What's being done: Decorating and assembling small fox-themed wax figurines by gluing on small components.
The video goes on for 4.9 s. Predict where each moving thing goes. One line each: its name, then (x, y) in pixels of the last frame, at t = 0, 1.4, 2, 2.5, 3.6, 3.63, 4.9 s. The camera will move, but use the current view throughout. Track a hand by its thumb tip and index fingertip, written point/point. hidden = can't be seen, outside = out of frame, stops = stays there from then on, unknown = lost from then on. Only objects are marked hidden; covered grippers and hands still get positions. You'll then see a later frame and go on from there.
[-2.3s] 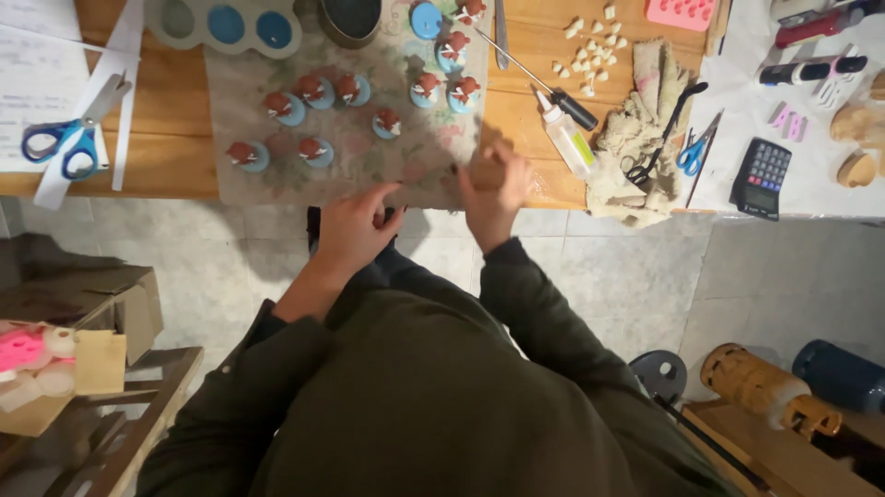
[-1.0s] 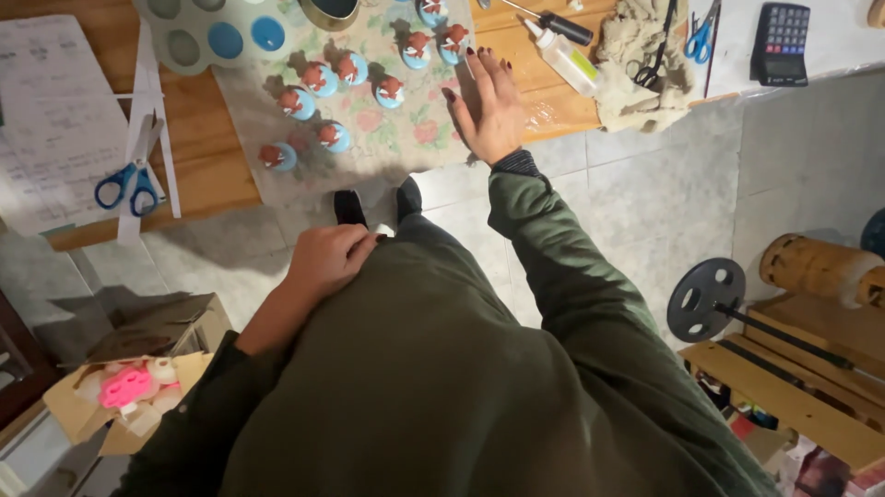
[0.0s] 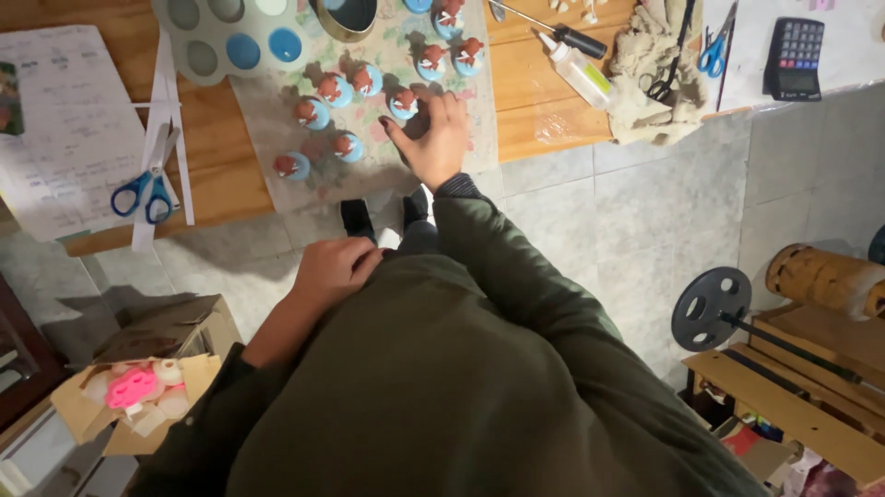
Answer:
clear glue squeeze bottle: (579, 73) (579, 73) (579, 73) (579, 73) (674, 107) (675, 106) (713, 125)
fox figurine on blue base: (404, 105) (477, 82) stops
fox figurine on blue base: (347, 148) (348, 150) (416, 123) (439, 110) stops
left hand: (382, 253)/(368, 258) (357, 255)/(362, 244) (368, 250)/(372, 245) (448, 213)/(451, 211) outside outside outside
right hand: (388, 121)/(412, 93) (348, 167)/(355, 135) (401, 136)/(426, 115) (585, 130)/(612, 118) (687, 113)/(718, 92) (687, 113)/(719, 92) (733, 131)/(755, 112)

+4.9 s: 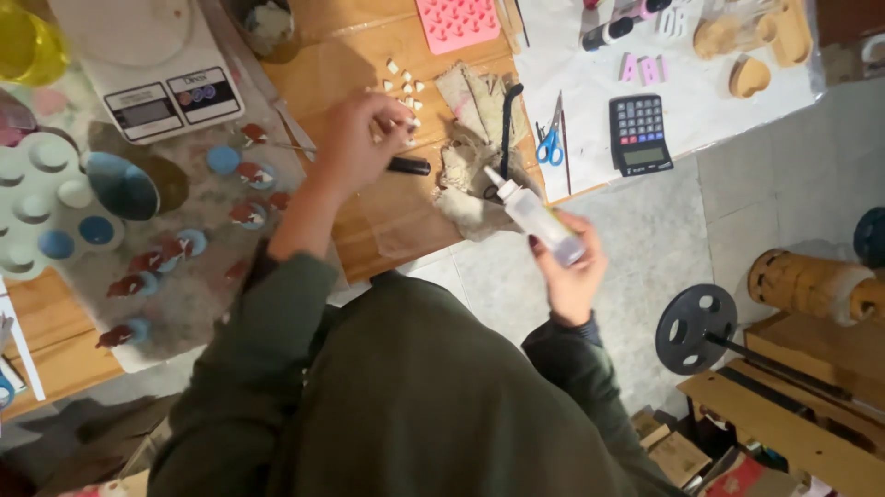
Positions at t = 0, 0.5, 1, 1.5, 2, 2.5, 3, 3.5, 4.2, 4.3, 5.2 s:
clear glue squeeze bottle: (539, 221) (629, 313) (438, 473) outside outside outside outside outside outside (492, 421) (395, 190)
small white wax piece: (413, 124) (335, 321) outside outside outside outside outside outside outside outside hidden
left hand: (400, 132)/(402, 123) (317, 331)/(323, 314) outside outside outside outside outside outside outside outside (262, 374)/(261, 359)
right hand: (538, 240)/(554, 219) (696, 396)/(632, 361) outside outside outside outside outside outside outside outside/(452, 494) (406, 220)/(400, 189)

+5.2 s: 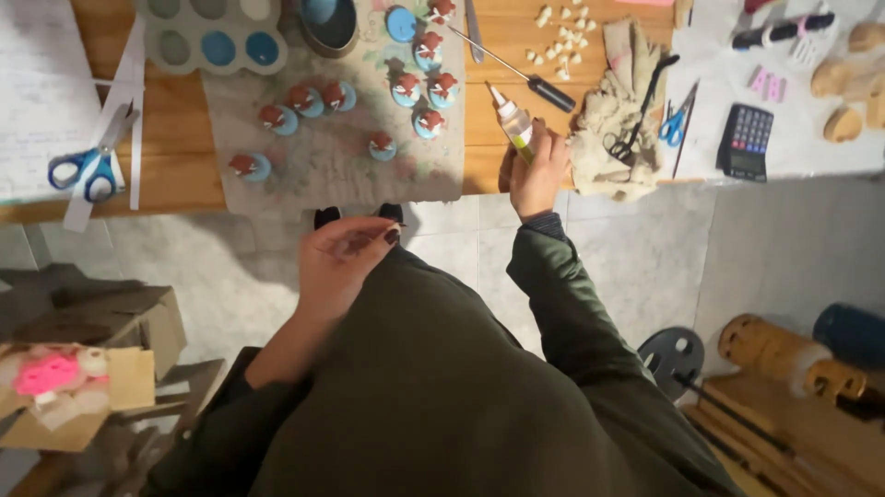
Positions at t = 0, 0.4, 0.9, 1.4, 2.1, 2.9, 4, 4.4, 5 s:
clear glue squeeze bottle: (516, 124) (538, 117) stops
small white wax piece: hidden hidden hidden hidden (422, 184) (382, 145) stops
left hand: (387, 239)/(389, 224) (427, 224)/(420, 213) (439, 234)/(426, 226) (434, 224)/(421, 224) (359, 202)/(359, 179) (371, 159)/(358, 113) stops
right hand: (522, 154)/(537, 118) (477, 201)/(483, 174) (435, 242)/(436, 230) (433, 226)/(430, 217) (417, 192)/(427, 190) (381, 151)/(393, 149) (380, 164)/(383, 143) stops

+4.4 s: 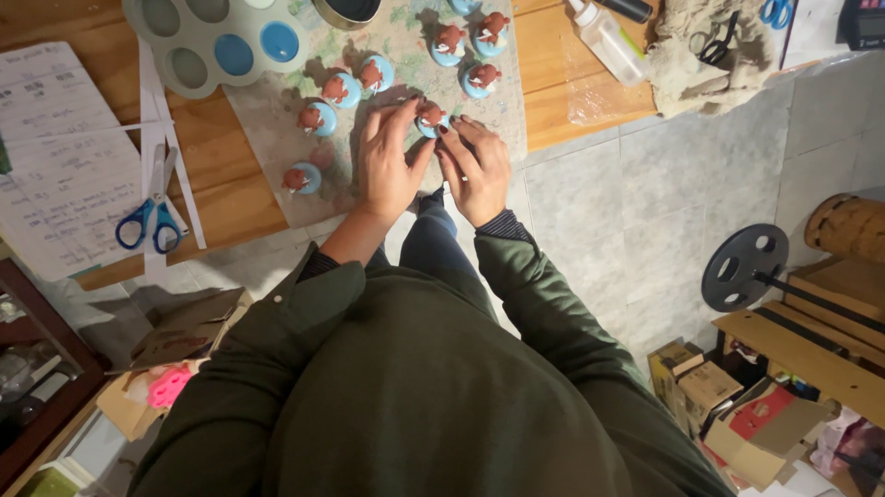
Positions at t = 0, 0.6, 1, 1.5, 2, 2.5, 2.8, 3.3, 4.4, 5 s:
fox figurine on blue base: (431, 119) (432, 119) (433, 118) (431, 118) (445, 101) stops
left hand: (431, 141)/(415, 98) (431, 141)/(415, 99) (432, 141)/(416, 98) (436, 136)/(413, 89) (451, 121)/(426, 77) (451, 125)/(425, 79) (452, 124)/(424, 78) (453, 122)/(427, 77) (455, 123)/(427, 76) (449, 139)/(425, 93)
right hand: (439, 153)/(444, 130) (441, 156)/(448, 130) (442, 159)/(445, 131) (484, 198)/(493, 173) (510, 209)/(518, 192) (513, 132)/(518, 123) (497, 108)/(507, 94) (493, 147)/(503, 117) (497, 140)/(509, 100) (534, 161)/(557, 127)

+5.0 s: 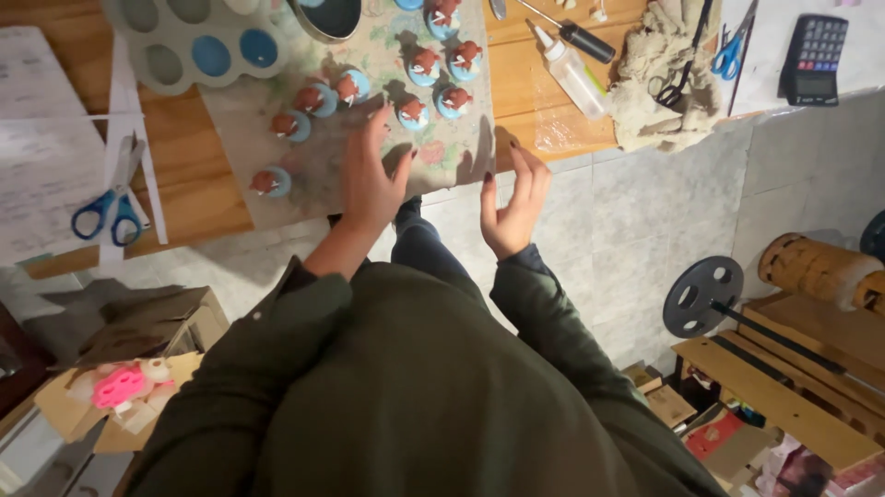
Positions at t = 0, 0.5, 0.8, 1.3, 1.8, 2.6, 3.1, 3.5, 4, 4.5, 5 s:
clear glue squeeze bottle: (573, 76) (573, 76) (573, 76) (573, 76) (573, 76) (573, 76) (596, 70) (737, 81) (741, 91) outside outside
fox figurine on blue base: (351, 87) (351, 87) (344, 93) (354, 127) (358, 142) (428, 136) stops
small white wax piece: hidden hidden hidden hidden hidden hidden hidden hidden hidden (779, 4) (707, 213)
left hand: (411, 154)/(388, 108) (335, 259)/(339, 252) (307, 281)/(313, 271) (306, 253)/(312, 241) (347, 200)/(323, 142) (407, 268)/(414, 255) (645, 49)/(655, 43) outside outside (765, 8)/outside (683, 221)/(704, 201)
right hand: (492, 180)/(513, 149) (340, 156)/(369, 106) (339, 120)/(366, 69) (346, 146)/(370, 118) (353, 161)/(372, 129) (563, 143)/(588, 128) (611, 98)/(638, 67) (740, 99)/(774, 77) (743, 108)/(775, 87) outside outside

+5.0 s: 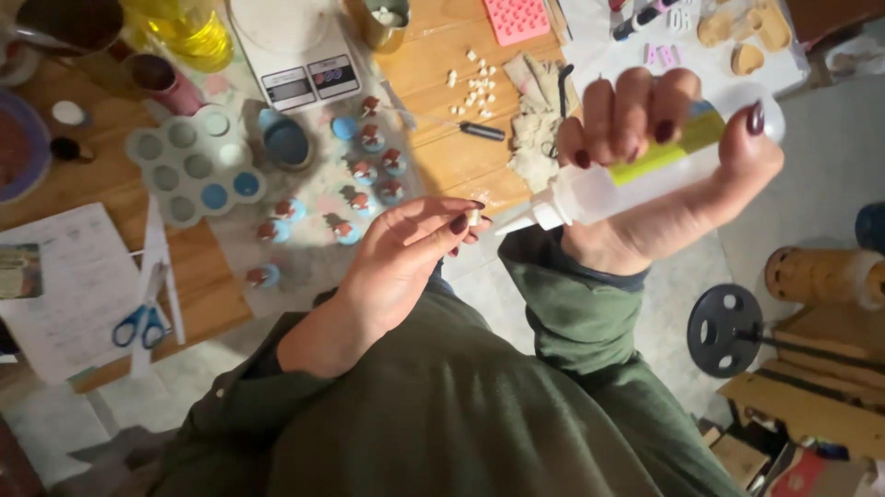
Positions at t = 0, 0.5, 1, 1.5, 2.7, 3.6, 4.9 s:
clear glue squeeze bottle: (650, 166) (572, 222) (558, 241) (564, 262) (575, 282) (574, 275) (467, 170)
small white wax piece: (474, 217) (400, 271) (394, 276) (394, 282) (390, 283) (393, 282) (336, 259)
left hand: (457, 226)/(473, 210) (381, 290)/(394, 264) (378, 294)/(389, 269) (378, 297)/(389, 274) (376, 297)/(388, 271) (379, 297)/(387, 274) (327, 272)/(328, 253)
right hand: (753, 129)/(653, 156) (676, 222)/(550, 238) (647, 251)/(535, 262) (647, 288)/(541, 272) (687, 322)/(564, 281) (688, 312)/(572, 271) (463, 190)/(473, 166)

